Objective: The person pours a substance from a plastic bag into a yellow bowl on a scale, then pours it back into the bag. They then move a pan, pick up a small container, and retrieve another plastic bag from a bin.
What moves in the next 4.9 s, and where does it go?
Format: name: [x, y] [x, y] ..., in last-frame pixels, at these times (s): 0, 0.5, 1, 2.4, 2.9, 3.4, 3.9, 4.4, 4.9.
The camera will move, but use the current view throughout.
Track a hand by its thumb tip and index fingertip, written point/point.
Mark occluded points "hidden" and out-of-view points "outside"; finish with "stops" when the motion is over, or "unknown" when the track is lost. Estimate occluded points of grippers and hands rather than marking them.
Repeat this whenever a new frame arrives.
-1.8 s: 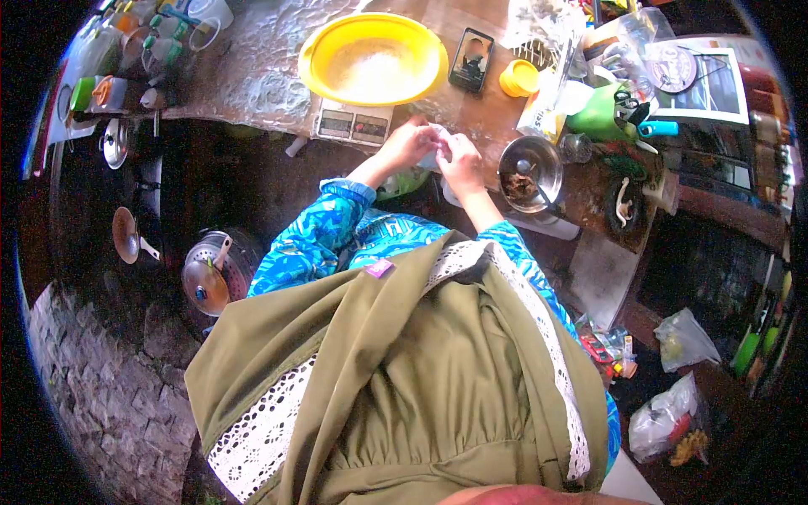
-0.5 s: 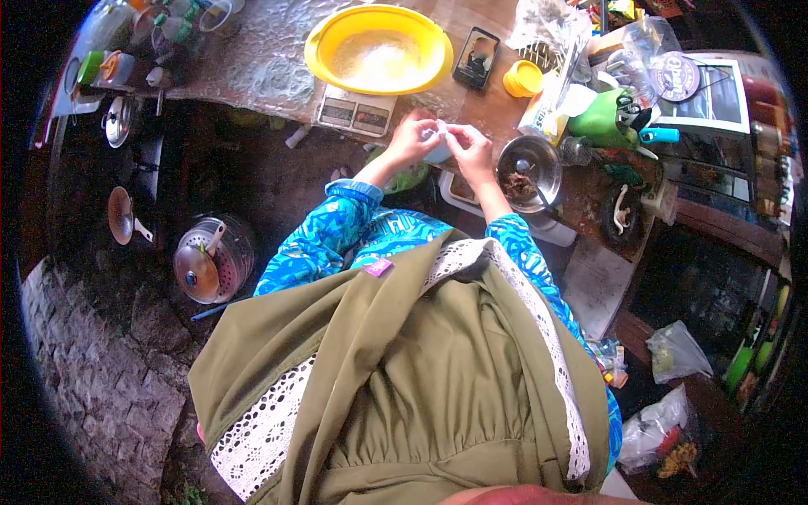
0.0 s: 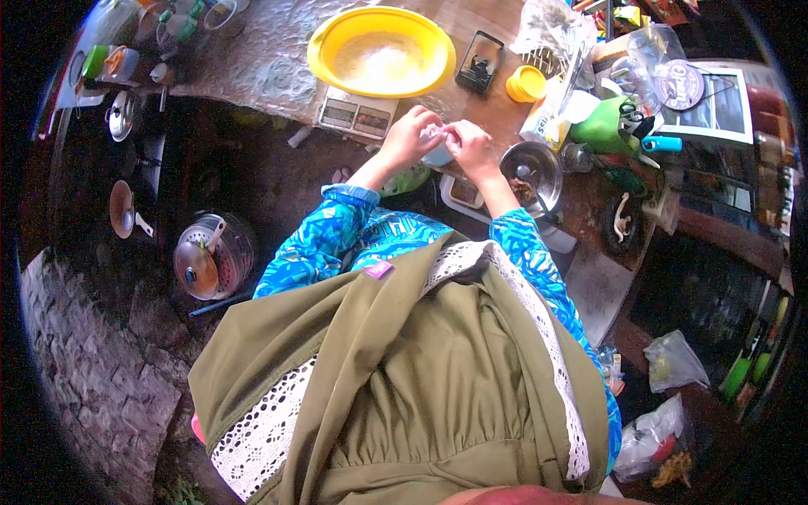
clear plastic bag of white powder: [437, 148] [437, 148] [434, 154] [451, 135] [435, 123] [440, 76] [430, 62] stops
left hand: [442, 135]/[438, 127] [441, 131]/[441, 128] [445, 131]/[441, 132] [465, 84]/[462, 81] [412, 44]/[413, 41] [357, 23]/[354, 22] [291, 83]/[294, 76] [332, 148]/[341, 108] [313, 156]/[319, 126]
right hand: [448, 135]/[449, 128] [450, 130]/[451, 126] [448, 136]/[450, 132] [454, 116]/[462, 114] [422, 116]/[425, 98] [419, 62]/[434, 53] [407, 52]/[422, 38] [401, 49]/[419, 37] [397, 45]/[416, 34]

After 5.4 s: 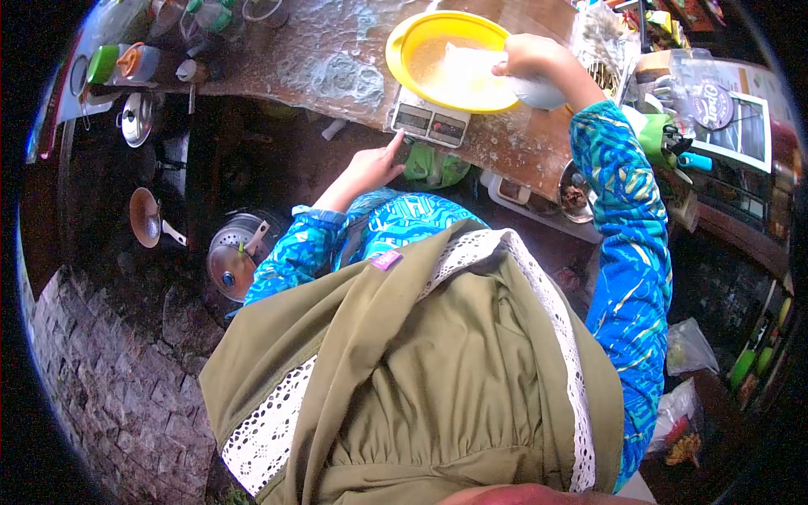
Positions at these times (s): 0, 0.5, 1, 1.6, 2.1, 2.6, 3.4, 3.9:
left hand: [400, 165]/[400, 130] [418, 169]/[423, 138] [402, 178]/[405, 163] [401, 183]/[405, 168] stops
right hand: [497, 68]/[511, 60] [499, 70]/[511, 64] [502, 65]/[513, 58] [501, 68]/[510, 60] [512, 71]/[516, 58] [521, 81]/[513, 62] [519, 77]/[516, 63] [519, 73]/[519, 62]

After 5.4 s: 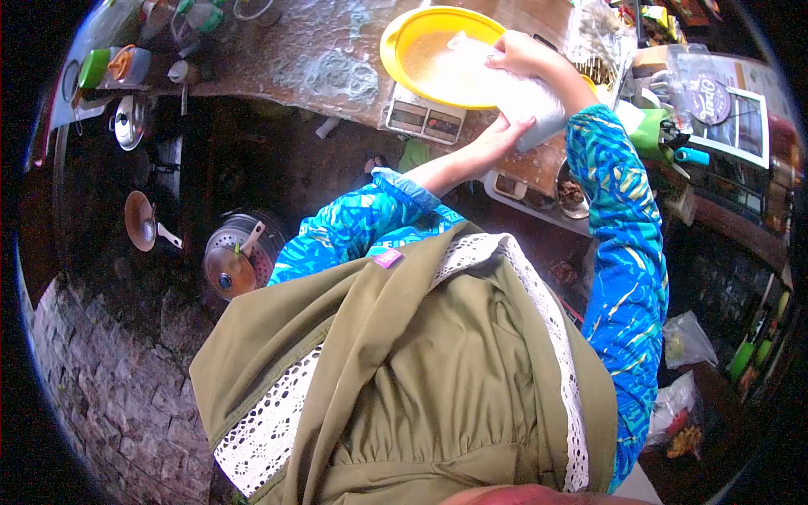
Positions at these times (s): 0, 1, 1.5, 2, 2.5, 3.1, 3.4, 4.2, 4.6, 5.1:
clear plastic bag of white powder: [528, 106] [527, 109] [525, 109] [519, 108] [520, 82] [528, 59] [559, 56] [562, 170] [522, 210] [508, 196]
left hand: [531, 114]/[530, 101] [536, 125]/[529, 105] [536, 127]/[529, 105] [524, 148]/[523, 111] [496, 50]/[509, 41] [509, 5]/outside [532, 7]/[528, 3] [590, 194]/[592, 186] [517, 192]/[517, 189] [497, 184]/[495, 179]
right hand: [488, 58]/[496, 53] [494, 65]/[500, 58] [496, 61]/[502, 55] [520, 72]/[519, 62] [542, 80]/[538, 69] [569, 53]/[560, 49] [604, 65]/[600, 61] [606, 239]/[604, 238] [541, 224]/[541, 225] [527, 204]/[527, 202]

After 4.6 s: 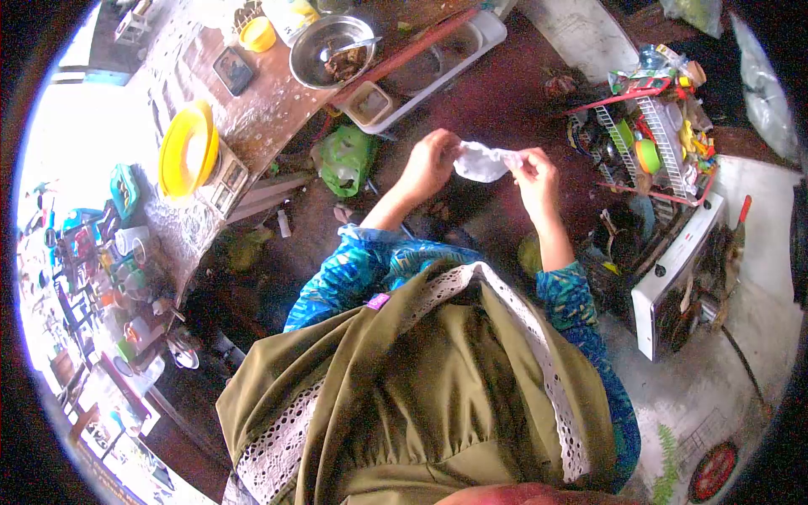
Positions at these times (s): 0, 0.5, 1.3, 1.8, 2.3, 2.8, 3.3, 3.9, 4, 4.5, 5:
clear plastic bag of white powder: [481, 162] [464, 132] [423, 74] hidden hidden hidden hidden hidden hidden hidden hidden
left hand: [460, 149]/[458, 142] [443, 132]/[437, 128] [397, 144]/[398, 138] [484, 85]/[474, 86] [663, 56]/[657, 54] [686, 46]/[680, 39] [667, 17]/[660, 10] [676, 16]/[666, 7] [657, 20]/[647, 11] [561, 173]/[553, 173] [422, 129]/[413, 130]
right hand: [512, 157]/[514, 156] [488, 123]/[486, 119] [440, 87]/[441, 90] [591, 158]/[591, 162] [647, 156]/[649, 151] [773, 150]/[776, 132] unknown

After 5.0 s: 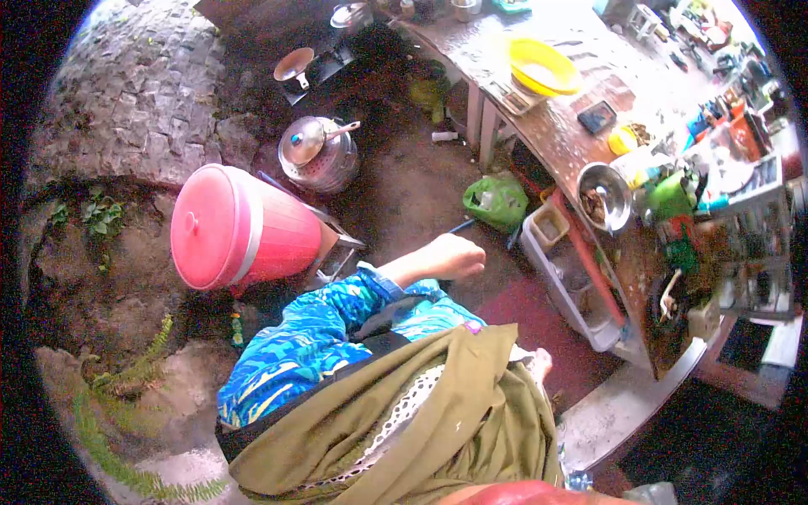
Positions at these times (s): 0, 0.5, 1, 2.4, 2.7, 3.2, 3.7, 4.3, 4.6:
tan saucepan with pale handle: [293, 64] [293, 64] [293, 64] [286, 36] [261, 36] [277, 29] [368, 3] [549, 49] [604, 83]
metal slotted spoon: hidden hidden hidden [308, 51] [284, 54] [299, 53] [402, 16] [545, 83] [603, 127]
left hand: [485, 273]/[483, 268] [434, 198]/[433, 195] [353, 128]/[353, 129] [299, 67]/[300, 71] [308, 52]/[313, 55] [317, 71]/[319, 76] [372, 79]/[371, 81] [476, 127]/[475, 126] [504, 131]/[504, 130]
right hand: [546, 347]/[544, 347] [524, 305]/[522, 306] [496, 193]/[498, 197] [322, 65]/[329, 65] [309, 65]/[313, 64] [339, 33]/[341, 42] [417, 39]/[424, 42] [545, 144]/[560, 127] [568, 188]/[588, 183]

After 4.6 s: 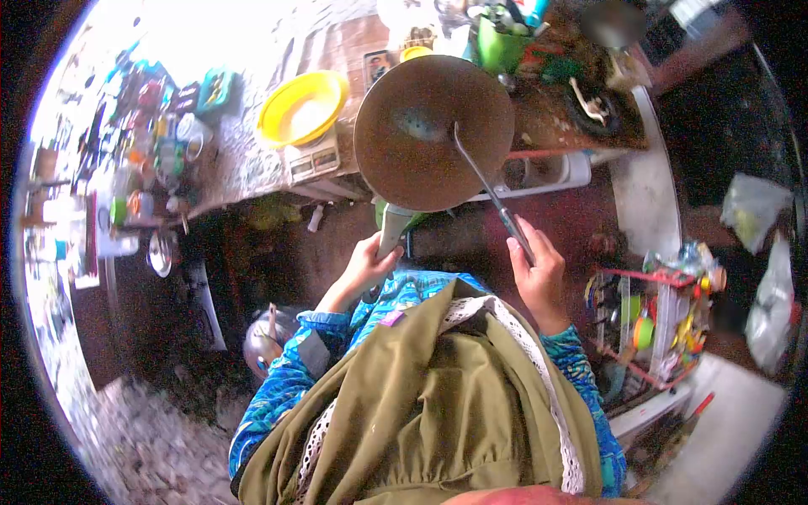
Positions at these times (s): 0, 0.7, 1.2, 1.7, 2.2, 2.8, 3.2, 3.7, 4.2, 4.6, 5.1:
tan saucepan with pale handle: [434, 133] [596, 278] [701, 390] [719, 397] [710, 335] hidden hidden hidden hidden [743, 335] [752, 308]
metal slotted spoon: [467, 158] [545, 267] [618, 342] [629, 409] [640, 388] [676, 432] [675, 455] [675, 454] [658, 456] [658, 457] hidden
left hand: [400, 246]/[397, 243] [440, 262]/[435, 254] [545, 323]/[544, 312] [584, 294]/[596, 281] [572, 270]/[581, 269] unknown
right hand: [514, 239]/[519, 216] [541, 350]/[555, 339] [600, 412]/[606, 403] [602, 444]/[608, 442] [624, 411]/[618, 407] [669, 421]/[667, 420] [668, 437]/[665, 446] [667, 443]/[669, 451] [646, 447]/[647, 457] [649, 444]/[647, 457] [674, 418]/[674, 429]

